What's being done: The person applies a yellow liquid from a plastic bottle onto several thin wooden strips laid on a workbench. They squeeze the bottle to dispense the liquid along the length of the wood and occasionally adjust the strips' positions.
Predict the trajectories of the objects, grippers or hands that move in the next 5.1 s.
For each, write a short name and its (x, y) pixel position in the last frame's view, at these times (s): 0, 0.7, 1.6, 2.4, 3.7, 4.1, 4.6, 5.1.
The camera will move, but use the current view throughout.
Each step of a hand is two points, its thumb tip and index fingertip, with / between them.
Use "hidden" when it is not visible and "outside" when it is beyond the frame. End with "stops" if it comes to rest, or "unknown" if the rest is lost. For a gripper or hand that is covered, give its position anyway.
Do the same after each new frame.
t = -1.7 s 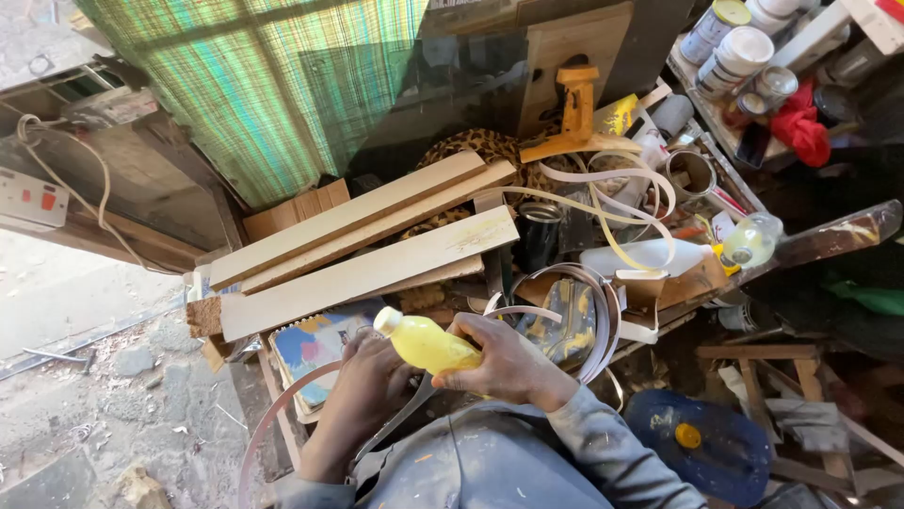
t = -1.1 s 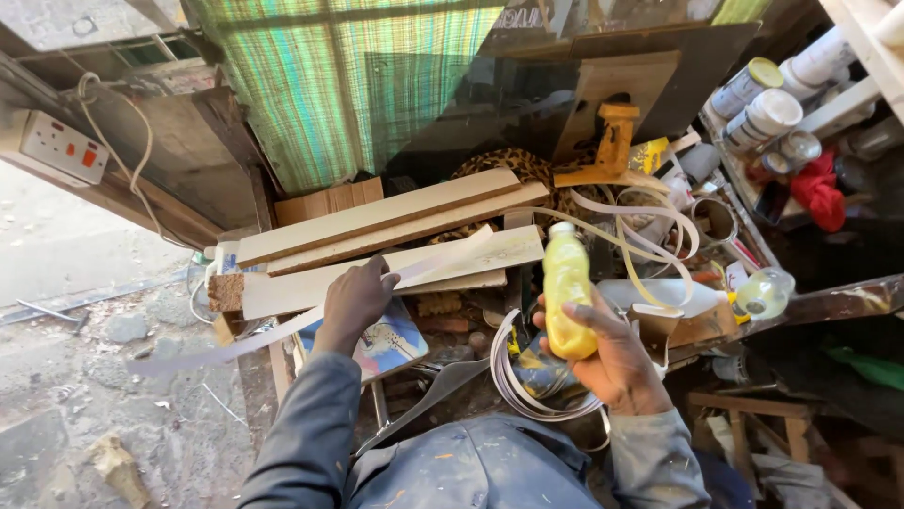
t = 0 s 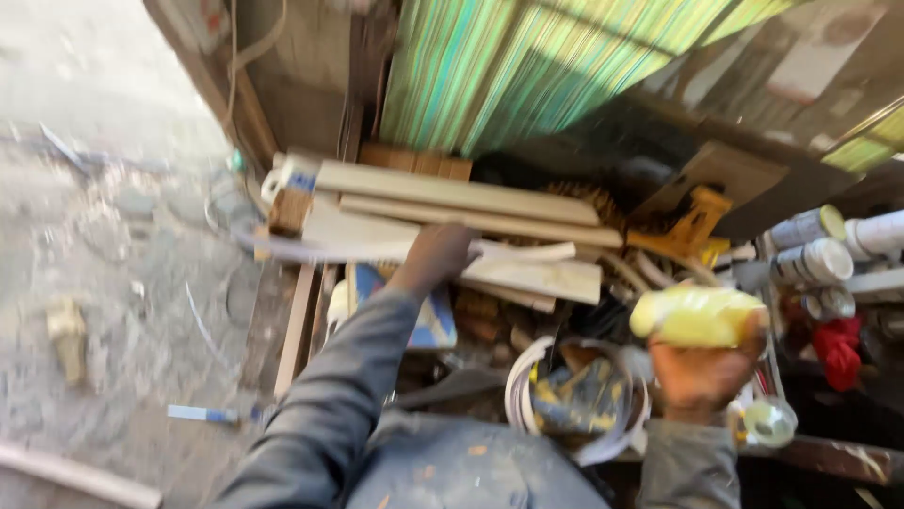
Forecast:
plastic bottle of yellow glue: (698, 317) (552, 344) (606, 298) (573, 256) (539, 258) stops
thin edge banding strip: (403, 252) (485, 306) (666, 253) (659, 266) (641, 258) stops
left hand: (478, 256)/(466, 242) (526, 318)/(530, 299) (504, 281)/(504, 275) (503, 277)/(497, 275) (493, 324)/(495, 281) stops
right hand: (757, 319)/(731, 297) (572, 305)/(544, 296) (682, 280)/(633, 273) (540, 246)/(585, 226) (521, 255)/(534, 239) (518, 253)/(531, 234) (524, 258)/(535, 239) (527, 260)/(534, 242)

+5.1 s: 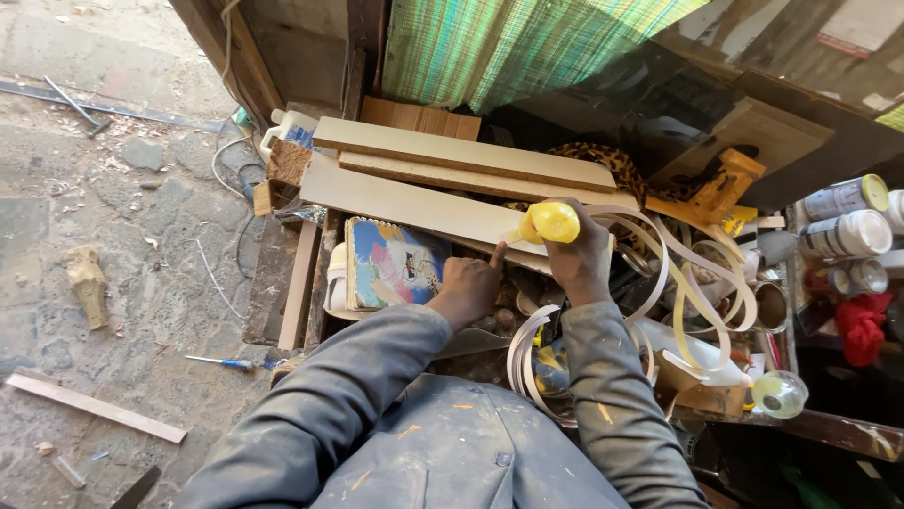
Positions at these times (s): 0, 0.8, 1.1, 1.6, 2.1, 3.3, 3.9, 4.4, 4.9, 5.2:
plastic bottle of yellow glue: (548, 223) (550, 215) (551, 218) (565, 212) (575, 206) (562, 211) (575, 212) (599, 215) (591, 216) (526, 220)
thin edge banding strip: (654, 228) (645, 234) (648, 236) (655, 236) (659, 234) (627, 244) (620, 255) (556, 239) (552, 242) (589, 248)
left hand: (497, 288)/(500, 246) (496, 287)/(502, 247) (500, 292)/(504, 248) (508, 253)/(505, 235) (520, 234)/(511, 216) (469, 237)/(472, 226) (465, 232)/(468, 223) (459, 231)/(463, 219) (449, 226)/(454, 215) (450, 229)/(455, 217)
right hand: (534, 225)/(543, 206) (532, 217)/(548, 197) (531, 218)/(548, 200) (549, 211)/(567, 194) (555, 204)/(579, 187) (549, 213)/(557, 196) (559, 216)/(575, 198) (581, 211)/(600, 202) (575, 215)/(593, 202) (516, 221)/(519, 203)

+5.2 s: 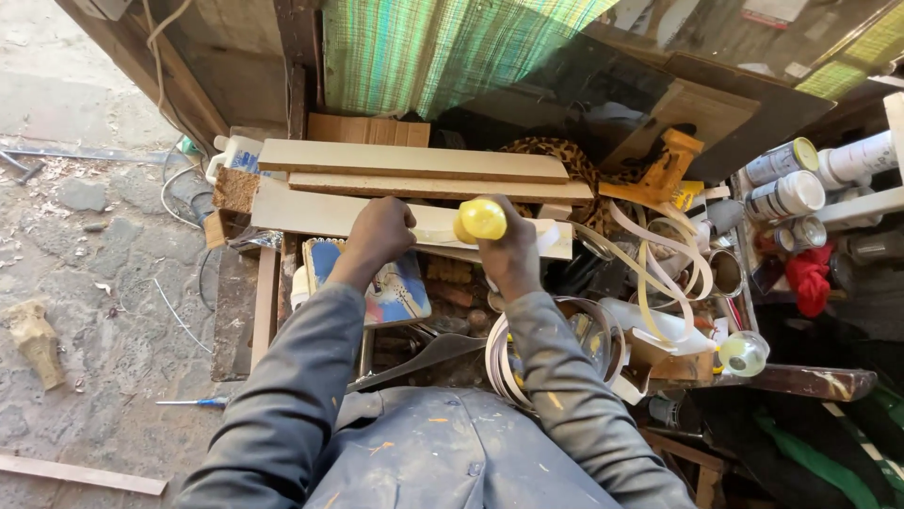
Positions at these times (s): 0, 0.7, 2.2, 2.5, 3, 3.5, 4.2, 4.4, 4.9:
plastic bottle of yellow glue: (479, 221) (522, 214) (517, 216) (465, 214) (479, 216) (513, 219) (517, 223) (543, 222) (559, 224)
thin edge banding strip: (545, 240) (503, 242) (500, 247) (446, 236) (457, 238) (479, 240) (476, 236) (487, 239) (487, 239)
left hand: (407, 238)/(412, 226) (403, 235)/(410, 226) (369, 222)/(380, 220) (370, 223)/(382, 223) (362, 227)/(371, 217) (352, 233)/(363, 217) (338, 225)/(345, 209) (328, 222)/(337, 207) (330, 223)/(336, 207)
right hand: (470, 223)/(469, 205) (511, 218)/(519, 198) (510, 221)/(514, 201) (461, 216)/(458, 199) (476, 220)/(471, 201) (505, 220)/(504, 203) (512, 224)/(508, 204) (541, 227)/(536, 205) (552, 229)/(559, 205)

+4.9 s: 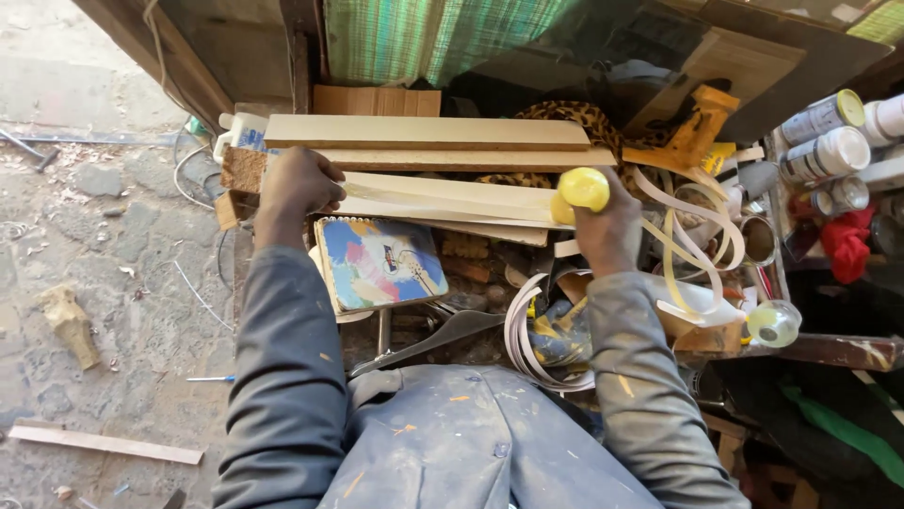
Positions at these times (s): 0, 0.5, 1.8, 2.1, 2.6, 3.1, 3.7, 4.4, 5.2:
plastic bottle of yellow glue: (579, 192) (588, 192) (555, 189) (550, 186) (562, 188) (550, 188) (522, 196) (579, 208) (567, 196)
thin edge banding strip: (501, 211) (498, 207) (449, 198) (442, 203) (426, 201) (413, 197) (390, 192) (389, 202) (383, 194)
left hand: (336, 198)/(342, 181) (334, 189)/(337, 171) (263, 184)/(265, 167) (254, 185)/(257, 170) (236, 186)/(237, 165) (221, 178)/(221, 157) (204, 167)/(191, 141) (173, 173)/(160, 152) (181, 155)/(170, 132)
right hand: (572, 199)/(580, 172) (580, 195)/(590, 169) (546, 191)/(548, 175) (543, 186)/(547, 169) (553, 188)/(565, 169) (541, 188)/(549, 170) (518, 198)/(514, 182) (565, 207)/(583, 189) (550, 195)/(565, 182)

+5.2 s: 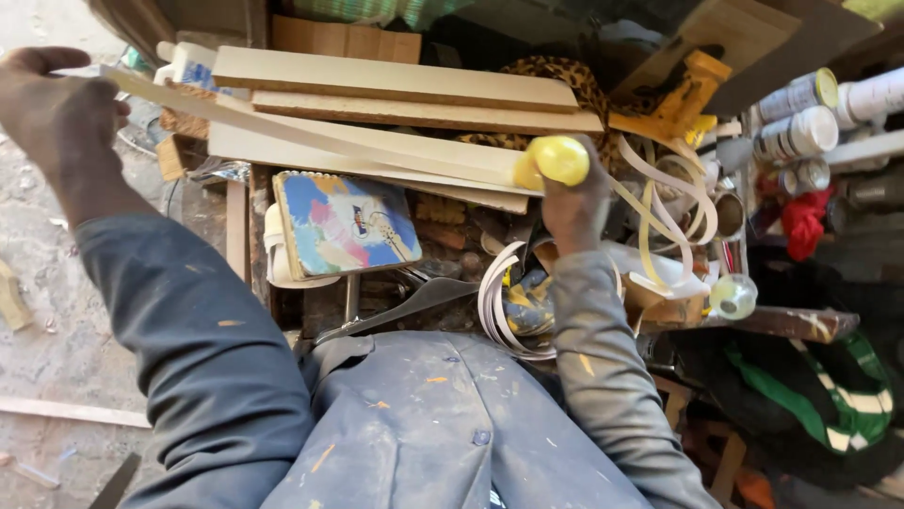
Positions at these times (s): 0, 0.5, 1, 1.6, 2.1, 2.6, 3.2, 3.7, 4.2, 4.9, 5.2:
plastic bottle of yellow glue: (552, 163) (567, 161) (586, 164) (594, 165) (570, 153) (527, 152) (730, 322) (793, 364) (768, 381) (783, 358) (784, 358)
thin edge banding strip: (350, 151) (348, 151) (344, 153) (348, 150) (350, 151) (349, 150) (328, 121) (452, 36) outside (518, 45) (518, 45)
left hand: (102, 91)/(85, 61) (108, 84)/(89, 56) (111, 90)/(97, 65) (121, 77)/(112, 61) (129, 81)/(126, 63) (135, 75)/(132, 59) outside unknown
right hand: (534, 160)/(551, 147) (548, 156)/(568, 143) (562, 163)/(586, 149) (578, 160)/(593, 155) (558, 152)/(568, 135) (521, 154)/(529, 136) (729, 313)/(768, 301) (806, 353)/(809, 345) (776, 372)/(789, 378) (797, 349)/(795, 350) (804, 353)/(792, 342)

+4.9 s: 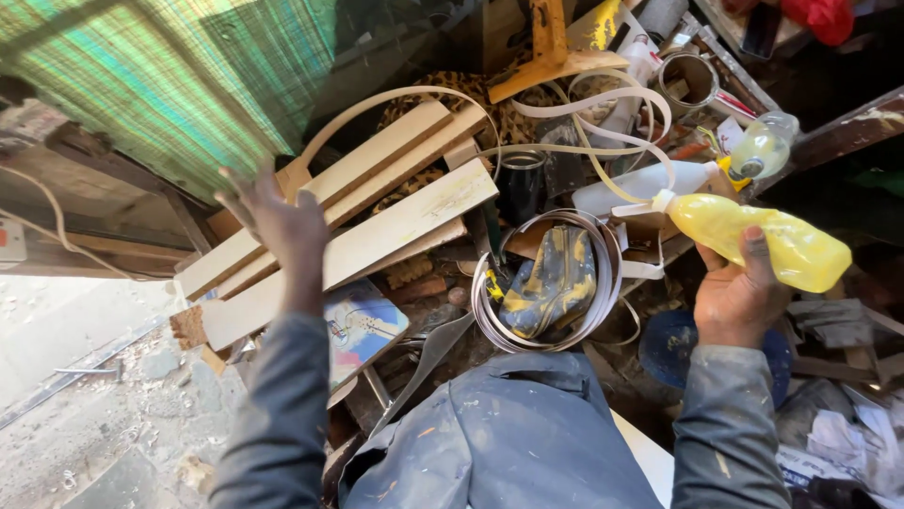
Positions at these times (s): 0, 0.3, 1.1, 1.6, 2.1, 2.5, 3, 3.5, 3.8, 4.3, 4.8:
plastic bottle of yellow glue: (756, 239) (753, 239) (821, 264) (891, 237) (784, 193) (523, 234) (376, 244) (351, 254) (369, 233) (362, 238) (342, 253)
thin edge banding strip: hidden (551, 348) (622, 322) (570, 203) (422, 175) (420, 178) (412, 129) (376, 173) (385, 167) (372, 187) (391, 176)
left hand: (298, 203)/(268, 158) (484, 275)/(478, 278) (565, 309)/(561, 308) (318, 140)/(304, 128) (201, 298)/(180, 291) (302, 293)/(288, 275) (348, 278)/(338, 264) (350, 283)/(343, 266) (347, 285)/(340, 267) (348, 281)/(339, 265) (352, 273)/(343, 257)
right hand: (751, 229)/(775, 216) (755, 231)/(765, 210) (827, 263)/(824, 236) outside (829, 223)/(813, 174) (507, 233)/(528, 194) (352, 254)/(370, 223) (351, 252)/(338, 240) (368, 233)/(350, 221) (362, 237)/(346, 224) (339, 257)/(327, 240)

